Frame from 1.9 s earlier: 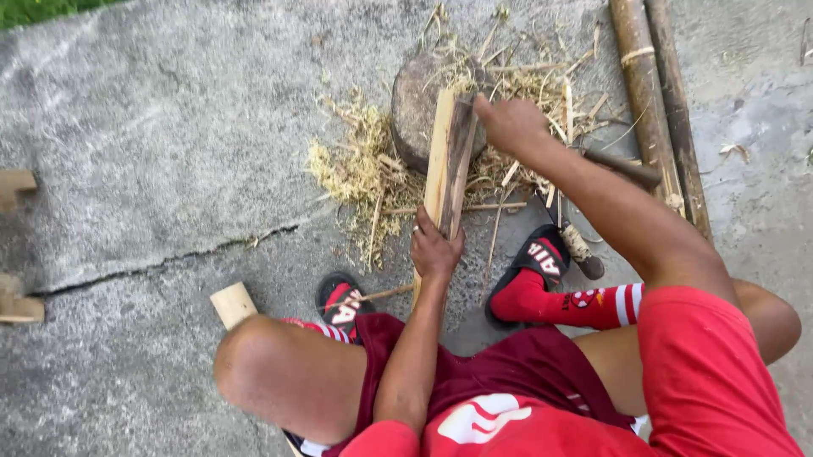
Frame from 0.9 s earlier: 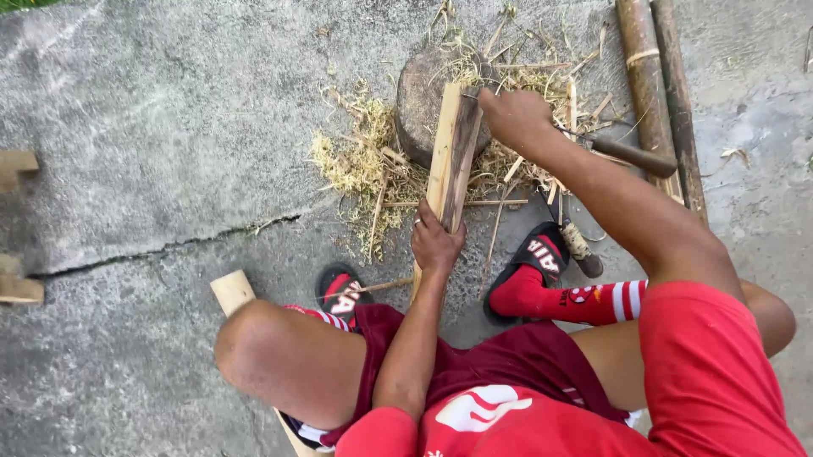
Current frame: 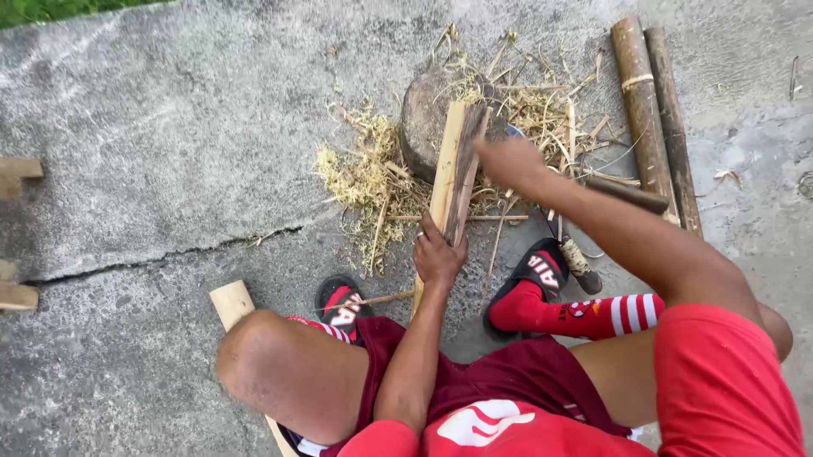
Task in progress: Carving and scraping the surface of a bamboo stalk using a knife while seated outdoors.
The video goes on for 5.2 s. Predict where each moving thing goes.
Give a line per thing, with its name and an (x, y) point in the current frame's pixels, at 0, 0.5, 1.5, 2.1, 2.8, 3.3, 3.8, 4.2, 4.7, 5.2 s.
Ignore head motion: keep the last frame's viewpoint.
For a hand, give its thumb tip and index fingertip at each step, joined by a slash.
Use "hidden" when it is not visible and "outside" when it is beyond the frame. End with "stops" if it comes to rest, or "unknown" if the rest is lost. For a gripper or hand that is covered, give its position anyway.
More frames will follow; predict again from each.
long knife with brown wooden handle: (581, 179) (574, 192) (583, 158) (571, 216) (568, 200) (480, 136) (533, 166) (578, 191) (570, 192) (524, 291)
left hand: (463, 237)/(421, 209) (461, 232)/(419, 206) (462, 234)/(420, 210) (462, 234)/(419, 207) (459, 232)/(418, 205) (460, 234)/(417, 208) (459, 235)/(416, 210) (456, 234)/(415, 210) (455, 229)/(414, 207) (462, 237)/(460, 236)
right hand: (486, 155)/(484, 148) (490, 163)/(490, 159) (485, 124)/(483, 125) (483, 193)/(481, 184) (477, 189)/(480, 177) (503, 149)/(498, 138) (500, 148)/(499, 146) (490, 155)/(475, 146) (476, 159)/(480, 153) (526, 235)/(518, 223)

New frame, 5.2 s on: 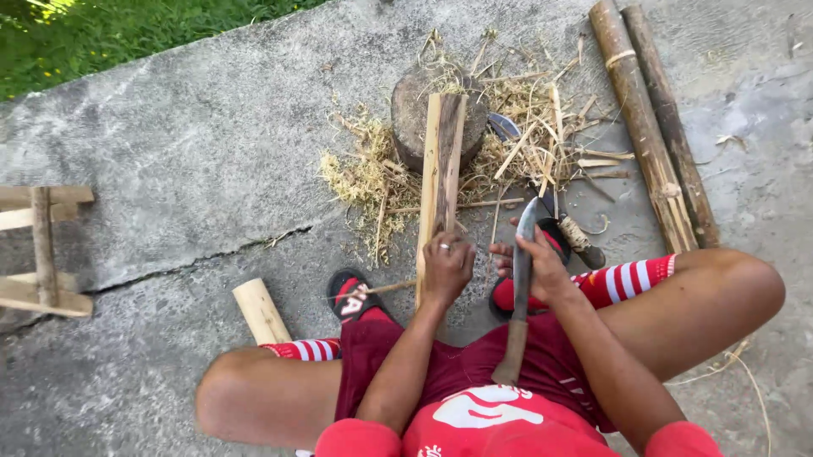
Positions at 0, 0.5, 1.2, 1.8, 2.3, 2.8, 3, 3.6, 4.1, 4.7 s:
pale scraped bamboo tube: (438, 203) (450, 208) (268, 133) (299, 181) (288, 213) stops
long knife with brown wooden handle: (521, 286) (517, 273) (530, 227) (446, 194) (405, 196) (441, 169) (418, 179) stops
left hand: (467, 243)/(465, 242) (425, 306)/(464, 301) (248, 135)/(148, 134) (284, 211)/(198, 202) (231, 237)/(163, 238) (233, 230)/(159, 237) (237, 229)/(160, 235) (239, 232)/(165, 233) (234, 233)/(161, 232) (234, 237)/(165, 227)
right hand: (517, 232)/(510, 222) (510, 289)/(507, 273) (518, 271)/(532, 244) (457, 243)/(461, 218) (428, 228)/(432, 215) (454, 207)/(457, 213) (447, 210)/(450, 217) (449, 210)/(452, 216) (448, 214)/(453, 216) (454, 210)/(458, 207)

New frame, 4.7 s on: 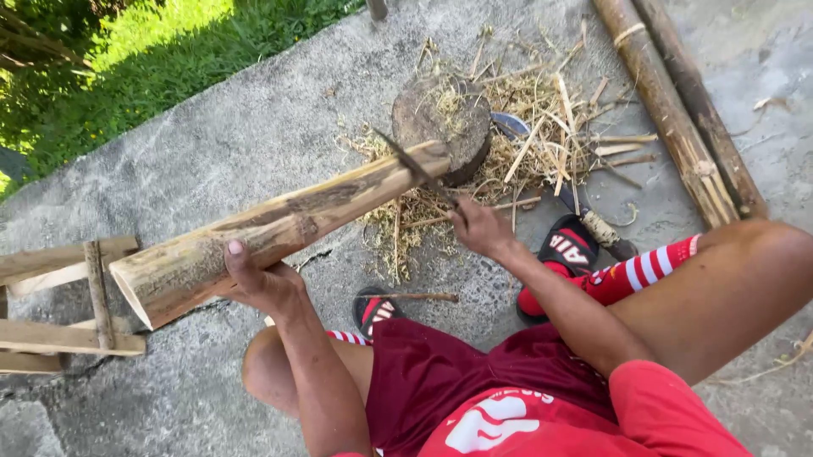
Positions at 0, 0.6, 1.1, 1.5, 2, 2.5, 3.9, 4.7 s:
pale scraped bamboo tube: (285, 223) (280, 227) (284, 226) (301, 225) (306, 229) (310, 232) (323, 228) (315, 235)
long knife with brown wooden handle: (426, 178) (443, 174) (454, 174) (365, 213) (359, 223) (362, 224) (372, 214) (361, 220)
left hand: (238, 246)/(189, 246) (239, 253)/(194, 246) (238, 247)/(179, 262) (268, 259)/(209, 239) (288, 258)/(223, 240) (292, 262)/(232, 242) (319, 308)/(250, 249) (303, 303)/(229, 254)
right hand: (459, 201)/(464, 199) (459, 203)/(465, 205) (466, 202)/(471, 202) (407, 254)/(405, 246) (400, 257)/(404, 238) (406, 263)/(410, 251) (408, 276)/(415, 258) (416, 249)/(416, 241)

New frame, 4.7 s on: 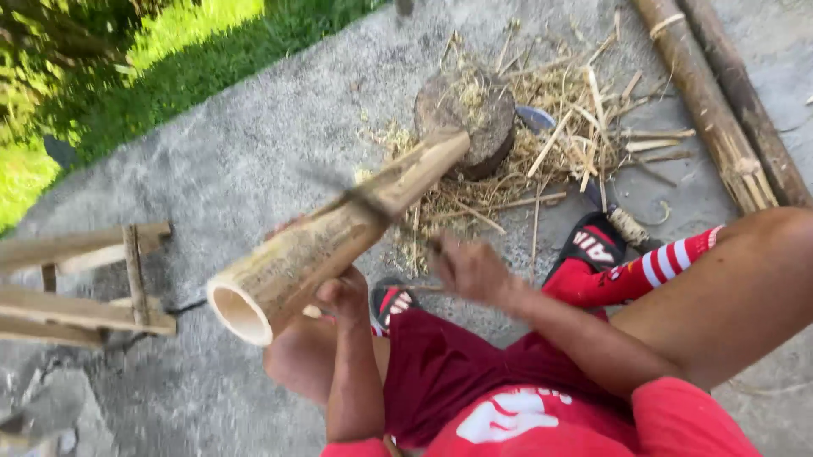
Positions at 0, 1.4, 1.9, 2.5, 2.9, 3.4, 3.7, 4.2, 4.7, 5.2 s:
pale scraped bamboo tube: (339, 228) (334, 231) (327, 225) (328, 228) (321, 225) (325, 226) (323, 228) (321, 230) (323, 227) (322, 234)
long knife with brown wooden handle: (385, 216) (413, 200) (386, 217) (440, 177) (443, 166) (450, 161) (474, 167) (480, 170) (438, 174) (420, 196)
left hand: (328, 294)/(259, 246) (306, 256)/(254, 227) (302, 265)/(251, 232) (300, 267)/(251, 231) (294, 269)/(245, 232) (297, 263)/(247, 231) (293, 264)/(243, 228) (291, 262)/(246, 231) (294, 267)/(236, 241) (293, 269)/(237, 237)
right hand: (438, 245)/(439, 237) (447, 237)/(448, 234) (426, 254)/(429, 239) (460, 215)/(464, 220) (461, 208)/(466, 209) (463, 193)/(470, 196) (482, 199)/(487, 203) (491, 200)/(496, 206) (462, 213)/(472, 219) (447, 228)/(451, 231)

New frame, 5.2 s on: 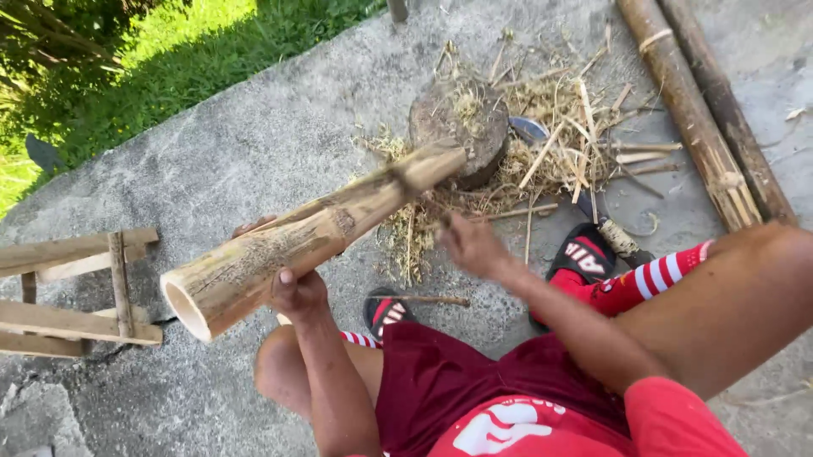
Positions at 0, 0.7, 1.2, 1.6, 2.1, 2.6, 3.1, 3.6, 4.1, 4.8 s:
long knife with brown wooden handle: (417, 196) (457, 164) (453, 163) (425, 181) (428, 175) (441, 185) (397, 211) (400, 201) (456, 170) (452, 165)
right hand: (443, 229)/(447, 231) (474, 202)/(484, 201) (472, 195)/(472, 199) (452, 220)/(460, 228) (454, 213)/(460, 219) (458, 223)/(462, 223) (431, 252)/(445, 253) (439, 239)/(445, 229) (478, 207)/(487, 205) (469, 209)/(479, 209)

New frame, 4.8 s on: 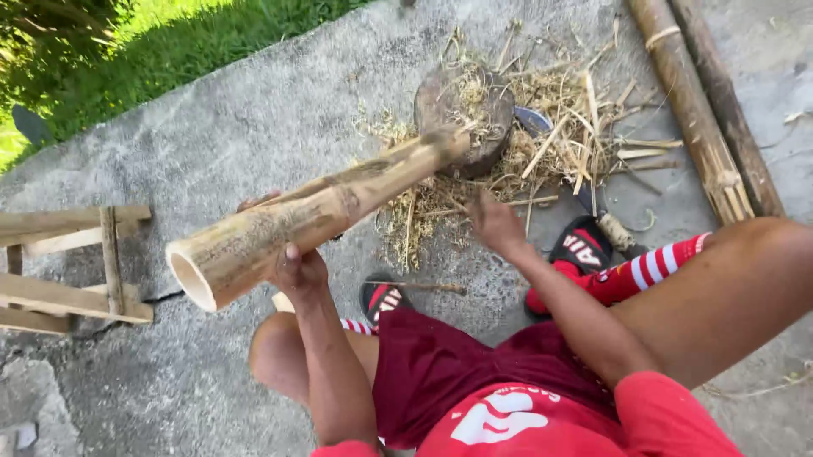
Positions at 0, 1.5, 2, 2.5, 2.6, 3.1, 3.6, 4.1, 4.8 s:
pale scraped bamboo tube: (320, 209) (324, 216) (312, 207) (333, 216) (336, 216) (327, 218) (323, 218) (320, 215) (318, 209)
long knife with brown wooden handle: (453, 159) (474, 162) (482, 148) (394, 204) (420, 172) (394, 190) (375, 214) (433, 164) (425, 170)
left hand: (294, 247)/(240, 204) (290, 245)/(247, 217) (272, 247)/(225, 233) (308, 249)/(243, 223) (312, 249)/(246, 225) (305, 253)/(253, 220) (297, 250)/(241, 220) (294, 250)/(235, 224) (288, 247)/(230, 225)
right hand: (469, 202)/(478, 203) (488, 192)/(495, 194) (493, 197)/(498, 193) (434, 242)/(433, 232) (450, 219)/(453, 210) (433, 237)/(434, 225) (424, 249)/(425, 239) (452, 216)/(456, 211) (456, 218)/(455, 197)

